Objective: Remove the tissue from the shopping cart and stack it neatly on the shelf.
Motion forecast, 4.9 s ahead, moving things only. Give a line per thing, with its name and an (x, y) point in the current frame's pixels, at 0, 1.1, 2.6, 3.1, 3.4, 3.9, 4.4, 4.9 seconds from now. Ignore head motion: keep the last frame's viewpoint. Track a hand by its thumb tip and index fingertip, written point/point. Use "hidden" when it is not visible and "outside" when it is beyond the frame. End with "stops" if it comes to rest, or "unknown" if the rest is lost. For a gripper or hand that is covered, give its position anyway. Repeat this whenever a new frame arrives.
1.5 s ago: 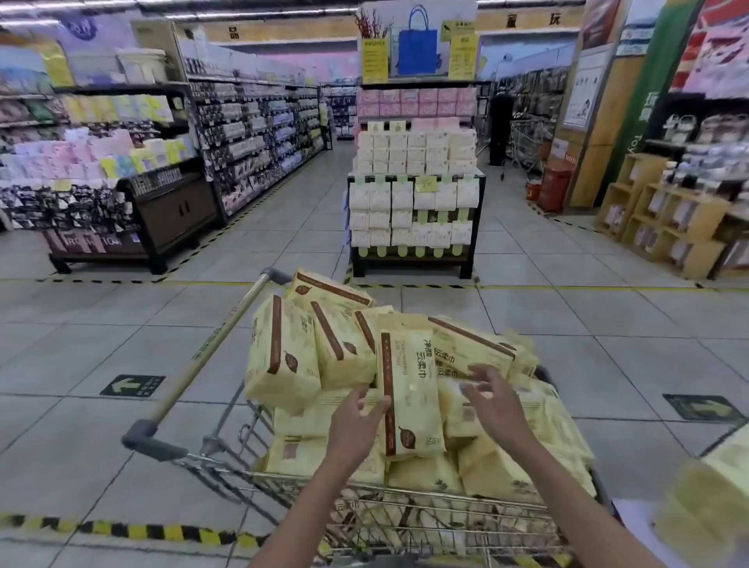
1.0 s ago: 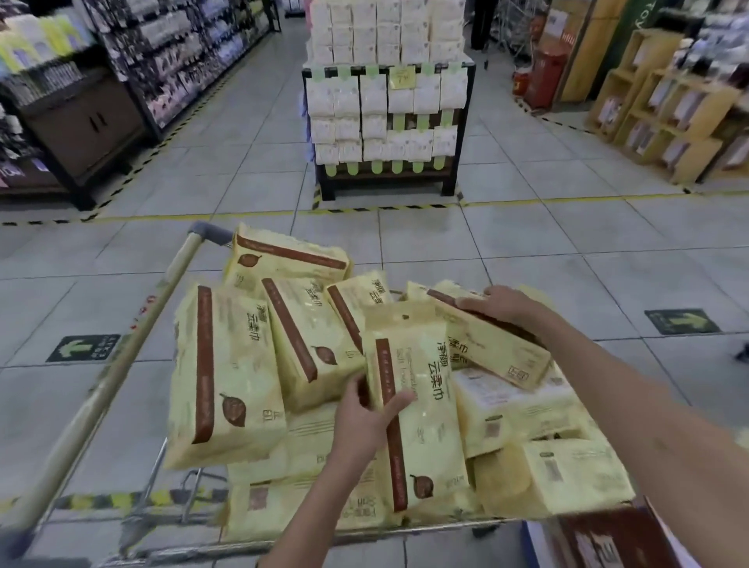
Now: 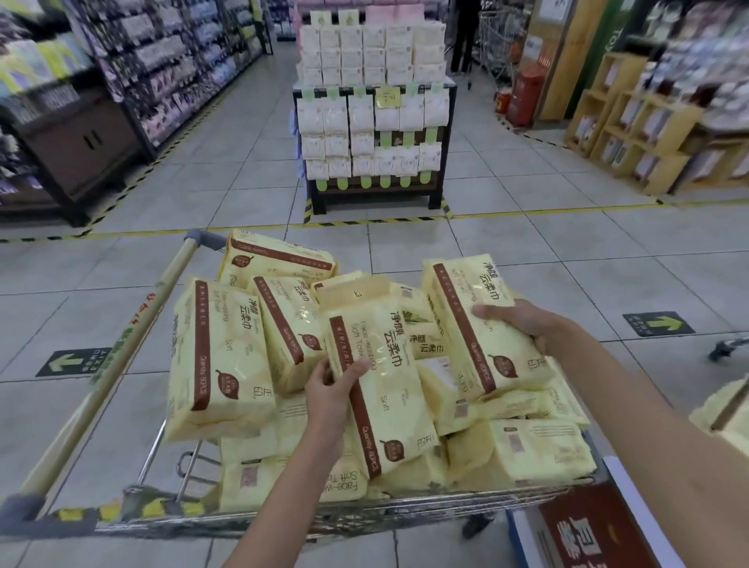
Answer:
yellow tissue pack with brown stripe: (377, 381) outside hidden hidden hidden hidden hidden hidden
yellow tissue pack with brown stripe: (482, 326) outside hidden hidden hidden hidden hidden hidden
left hand: (373, 362)/(355, 353) outside/(519, 553) unknown
right hand: (471, 316)/(470, 319) outside unknown

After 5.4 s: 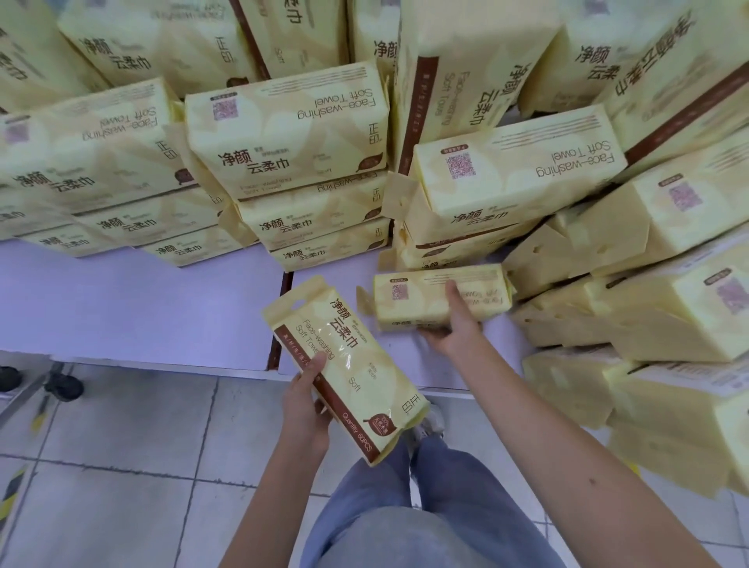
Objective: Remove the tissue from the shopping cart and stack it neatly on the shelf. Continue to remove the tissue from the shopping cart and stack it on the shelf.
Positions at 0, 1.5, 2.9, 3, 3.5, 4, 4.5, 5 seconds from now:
yellow tissue pack with brown stripe: (349, 372) (429, 277) (453, 228) (453, 228) (453, 228) hidden hidden hidden
yellow tissue pack with brown stripe: (439, 297) hidden (481, 333) (481, 333) hidden hidden hidden hidden
left hand: (325, 355)/(328, 351) (387, 299)/(379, 295) (394, 463)/(371, 438) (385, 514)/(363, 492) outside outside outside outside
right hand: (438, 279)/(445, 300) (497, 272)/(510, 258) (454, 423)/(449, 395) (446, 460)/(439, 427) outside/(278, 544) outside/(110, 544) outside outside

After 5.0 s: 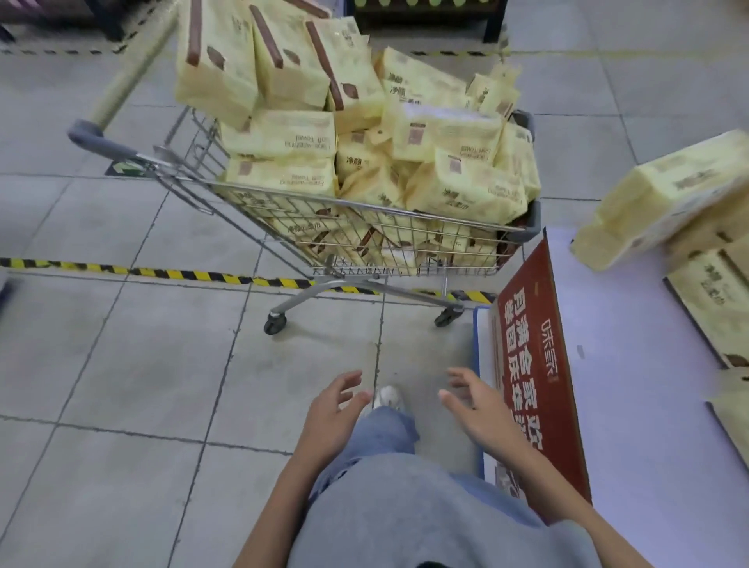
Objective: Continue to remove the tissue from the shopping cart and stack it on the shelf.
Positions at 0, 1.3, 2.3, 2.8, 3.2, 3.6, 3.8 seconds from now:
yellow tissue pack with white label: (445, 132) (444, 129) (445, 100) (456, 150) (476, 273) (387, 491) outside
yellow tissue pack with brown stripe: (468, 190) (466, 187) (531, 187) (474, 270) (408, 401) outside outside
left hand: (366, 388)/(363, 372) (434, 141)/(421, 109) (425, 104)/(441, 121) (436, 134)/(445, 164) (452, 246)/(455, 274) (369, 457)/(372, 472) (322, 553)/(328, 567)
right hand: (438, 389)/(444, 368) (449, 205)/(459, 165) (541, 168)/(557, 167) (492, 255)/(508, 270) (417, 405)/(427, 421) outside outside

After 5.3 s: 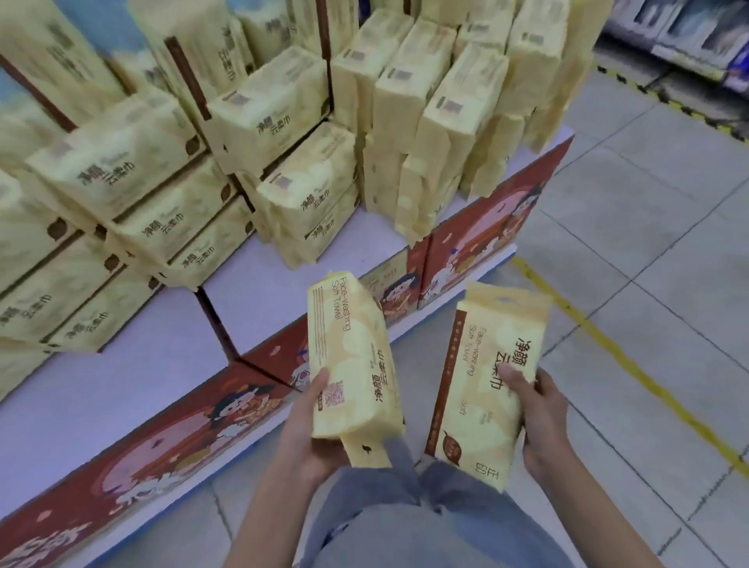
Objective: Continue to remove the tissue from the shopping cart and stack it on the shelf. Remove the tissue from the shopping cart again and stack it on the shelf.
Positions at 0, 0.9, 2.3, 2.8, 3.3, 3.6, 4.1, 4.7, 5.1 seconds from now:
yellow tissue pack with white label: (353, 363) (259, 277) (285, 316) (348, 247) (352, 221) (352, 221) (352, 221) hidden hidden
yellow tissue pack with brown stripe: (486, 384) (282, 151) (308, 131) (308, 131) (308, 131) (308, 131) (308, 131) hidden hidden
left hand: (340, 372)/(360, 370) (246, 283)/(278, 283) (279, 326)/(288, 338) (311, 279)/(314, 285) (325, 254)/(318, 254) (317, 260)/(307, 272) (353, 377)/(342, 385) outside outside
right hand: (495, 370)/(505, 361) (282, 180)/(235, 127) (274, 264)/(287, 291) (363, 228)/(364, 237) (366, 209)/(364, 218) (362, 233)/(363, 239) (375, 322)/(359, 314) (328, 509)/(307, 506) outside

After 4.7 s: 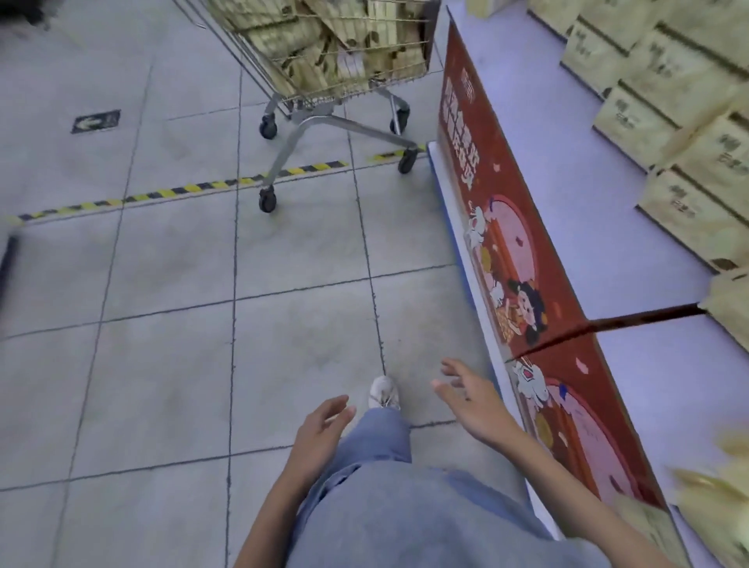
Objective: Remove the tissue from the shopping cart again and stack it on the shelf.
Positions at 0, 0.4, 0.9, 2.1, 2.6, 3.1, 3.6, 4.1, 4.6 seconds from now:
yellow tissue pack with brown stripe: hidden hidden outside outside outside outside outside outside (344, 12)
left hand: (351, 407)/(350, 396) (330, 265)/(330, 261) (317, 148)/(316, 150) outside outside outside outside outside outside
right hand: (432, 379)/(438, 358) (401, 282)/(408, 270) (381, 144)/(385, 141) outside outside outside outside outside outside

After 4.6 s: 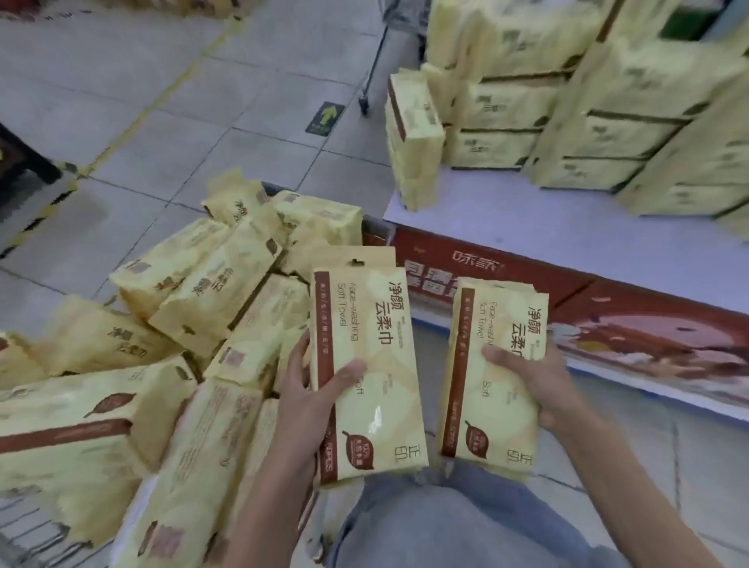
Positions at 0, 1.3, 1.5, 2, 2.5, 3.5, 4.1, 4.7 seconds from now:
yellow tissue pack with brown stripe: (365, 369) outside outside outside outside outside outside outside
yellow tissue pack with brown stripe: (495, 375) outside outside outside outside outside outside outside
left hand: (367, 367)/(319, 326) outside outside outside outside outside outside outside
right hand: (481, 358)/(492, 331) outside outside outside outside outside outside outside

